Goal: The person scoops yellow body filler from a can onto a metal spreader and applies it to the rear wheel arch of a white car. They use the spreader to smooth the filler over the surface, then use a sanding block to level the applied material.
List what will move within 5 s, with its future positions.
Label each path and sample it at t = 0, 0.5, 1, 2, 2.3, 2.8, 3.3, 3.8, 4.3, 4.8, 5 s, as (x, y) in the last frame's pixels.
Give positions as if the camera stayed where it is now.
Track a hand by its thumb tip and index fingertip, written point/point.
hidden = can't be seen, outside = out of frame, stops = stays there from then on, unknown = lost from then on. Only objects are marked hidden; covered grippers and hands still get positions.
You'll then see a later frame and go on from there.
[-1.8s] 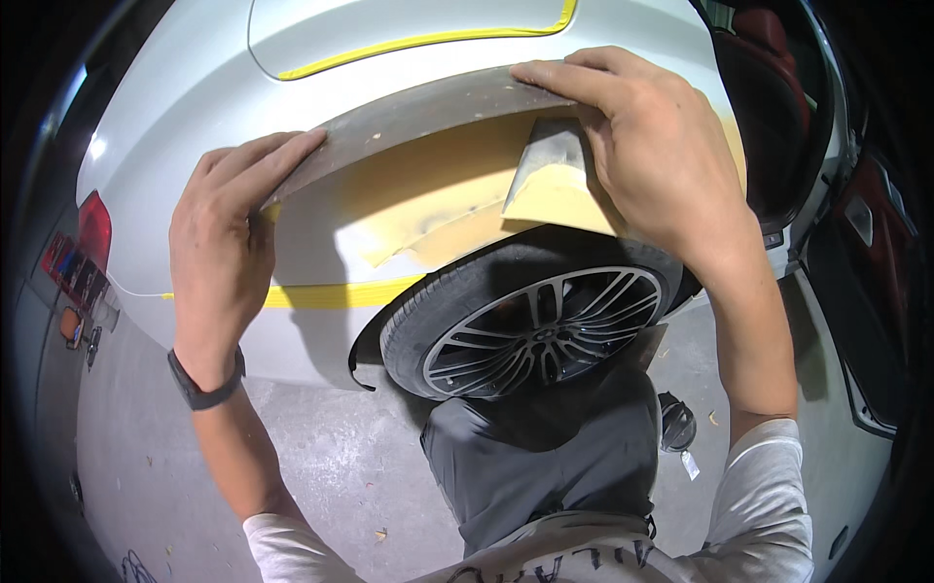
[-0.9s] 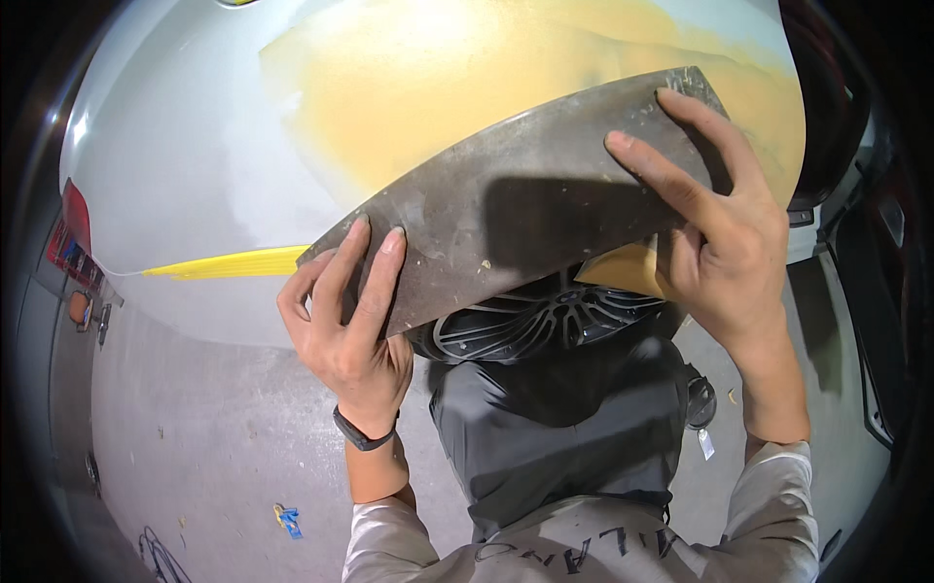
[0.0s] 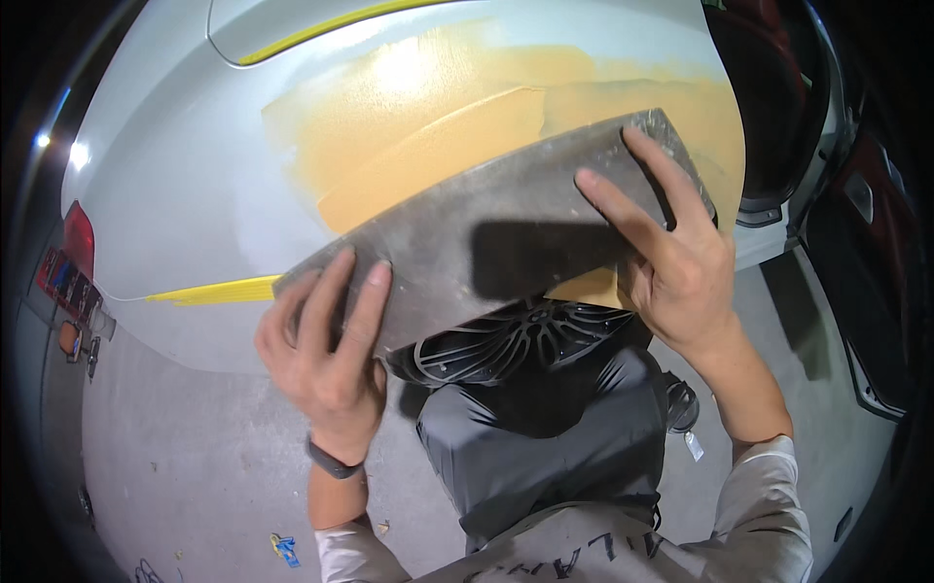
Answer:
long steel skimming blade: (496, 236) (405, 61) (428, 140) (415, 54) (434, 67) (494, 216) (485, 205) (506, 249) (422, 53) (438, 94) (426, 48)
small metal filler spreader: (591, 287) (541, 139) (556, 215) (547, 135) (548, 146) (568, 264) (555, 259) (579, 297) (553, 135) (570, 174) (558, 130)
left hand: (358, 313)/(382, 264) (253, 153)/(296, 85) (278, 247)/(317, 171) (250, 152)/(303, 79) (265, 169)/(319, 88) (383, 276)/(384, 237) (387, 276)/(383, 243) (406, 307)/(424, 274) (257, 146)/(317, 73) (260, 188)/(323, 114) (245, 151)/(312, 77)
right hand: (638, 218)/(581, 171) (562, 49)/(517, 29) (618, 132)/(528, 83) (572, 47)/(528, 22) (592, 71)/(530, 30) (620, 209)/(561, 170) (602, 210)/(554, 182) (613, 230)/(563, 197) (574, 48)/(532, 25) (597, 84)/(549, 55) (587, 49)/(542, 25)

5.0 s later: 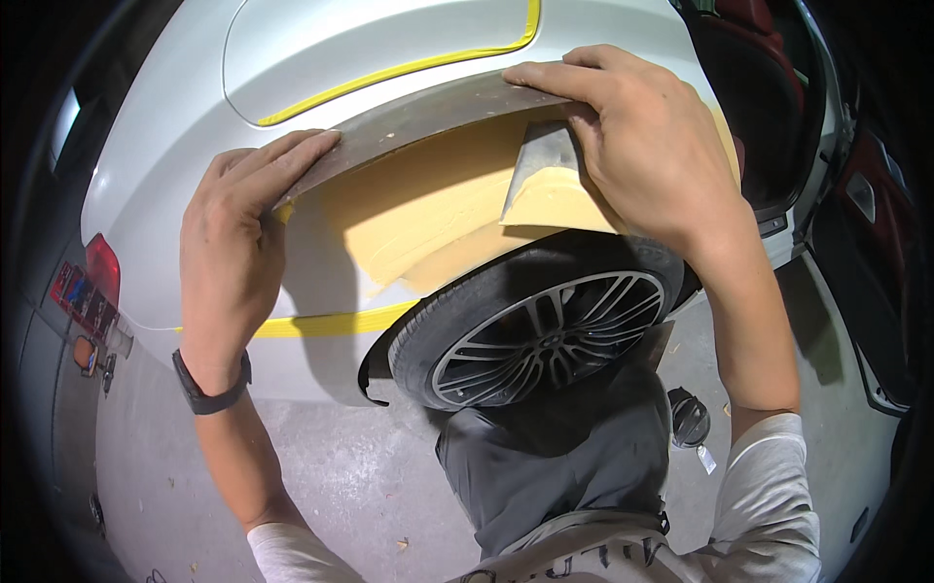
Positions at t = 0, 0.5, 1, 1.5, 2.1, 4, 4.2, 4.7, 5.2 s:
long steel skimming blade: (430, 112) (437, 136) (481, 248) (445, 140) (424, 116) (690, 379) (673, 390) (652, 410) (643, 414)
small metal filler spreader: (555, 182) (549, 204) (568, 302) (567, 209) (551, 188) (662, 443) (707, 426) (568, 85) (561, 98)
left hand: (272, 207)/(329, 140) (302, 224)/(337, 156) (371, 322)/(388, 276) (287, 244)/(338, 174) (291, 202)/(330, 141) (638, 439)/(655, 427) (625, 440)/(640, 425) (608, 454)/(621, 443) (601, 453)/(613, 447)
right hand: (578, 102)/(536, 80) (588, 125)/(523, 93) (636, 240)/(561, 200) (606, 137)/(547, 100) (577, 109)/(528, 82) (672, 473)/(653, 462) (721, 441)/(704, 425) (620, 115)/(574, 82) (609, 127)/(565, 102)

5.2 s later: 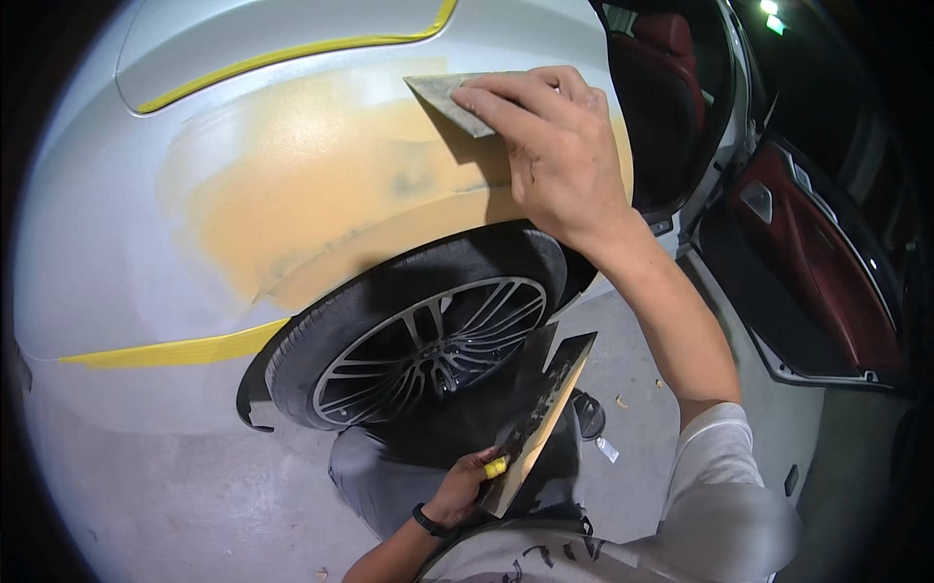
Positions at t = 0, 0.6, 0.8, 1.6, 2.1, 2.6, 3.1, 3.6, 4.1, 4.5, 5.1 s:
long steel skimming blade: (540, 420) (536, 426) (544, 425) (550, 416) (561, 375) (585, 369) (584, 367) (555, 418) (558, 418) (553, 424) (550, 421)
small metal filler spreader: (464, 101) (534, 182) (318, 128) (615, 356) (601, 417) (611, 368) (612, 393) (563, 149) (545, 205) (516, 178) (562, 205)
left hand: (503, 463)/(515, 455) (503, 467)/(513, 455) (507, 464)/(520, 453) (504, 464)/(520, 447) (509, 427)/(515, 402) (531, 387)/(549, 362) (544, 380)/(554, 368) (512, 445)/(522, 426) (517, 444)/(526, 429) (514, 447)/(519, 431) (508, 449)/(517, 429)
right hand: (512, 134)/(469, 105) (558, 222)/(526, 180) (398, 155)/(322, 115) (625, 345)/(625, 332) (619, 399)/(617, 384) (623, 362)/(624, 351) (625, 383)/(619, 362) (589, 185)/(566, 153) (568, 213)/(546, 190) (536, 205)/(519, 178) (578, 226)/(565, 202)

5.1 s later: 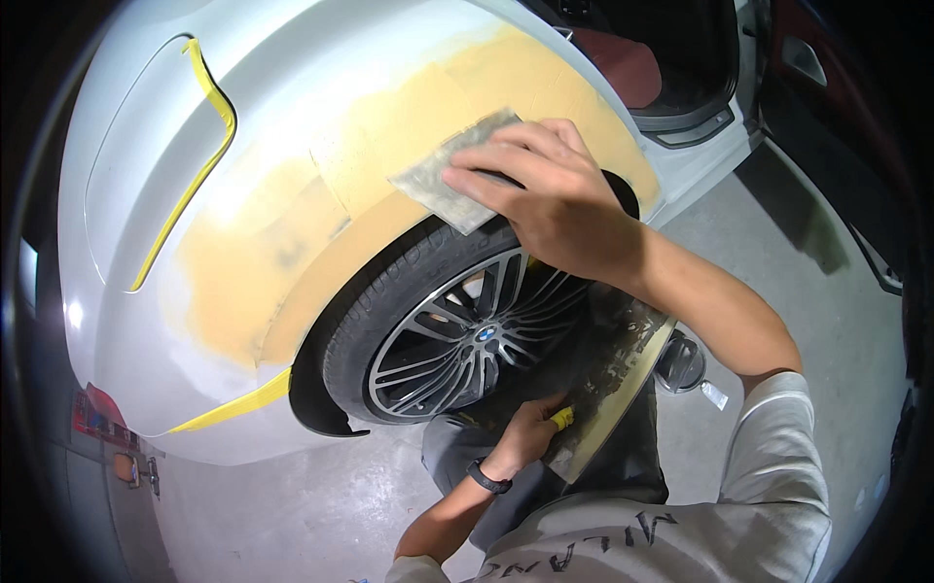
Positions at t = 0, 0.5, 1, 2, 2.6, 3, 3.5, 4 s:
long steel skimming blade: (613, 382) (609, 390) (608, 395) (602, 394) (601, 392) (597, 392) (587, 290) (422, 67)
small metal filler spreader: (458, 172) (443, 154) (497, 171) (516, 173) (503, 138) (527, 149) (668, 338) (544, 113)
left hand: (566, 419)/(578, 394) (555, 424)/(575, 396) (549, 424)/(567, 396) (547, 428)/(569, 401) (545, 431)/(568, 404) (543, 428)/(566, 398) (498, 368)/(509, 335) (270, 190)/(323, 103)
right hand: (502, 181)/(452, 171) (482, 177)/(447, 156) (508, 174)/(482, 150) (535, 177)/(502, 157) (525, 163)/(499, 141) (552, 189)/(534, 159) (652, 290)/(625, 238) (552, 44)/(492, 25)

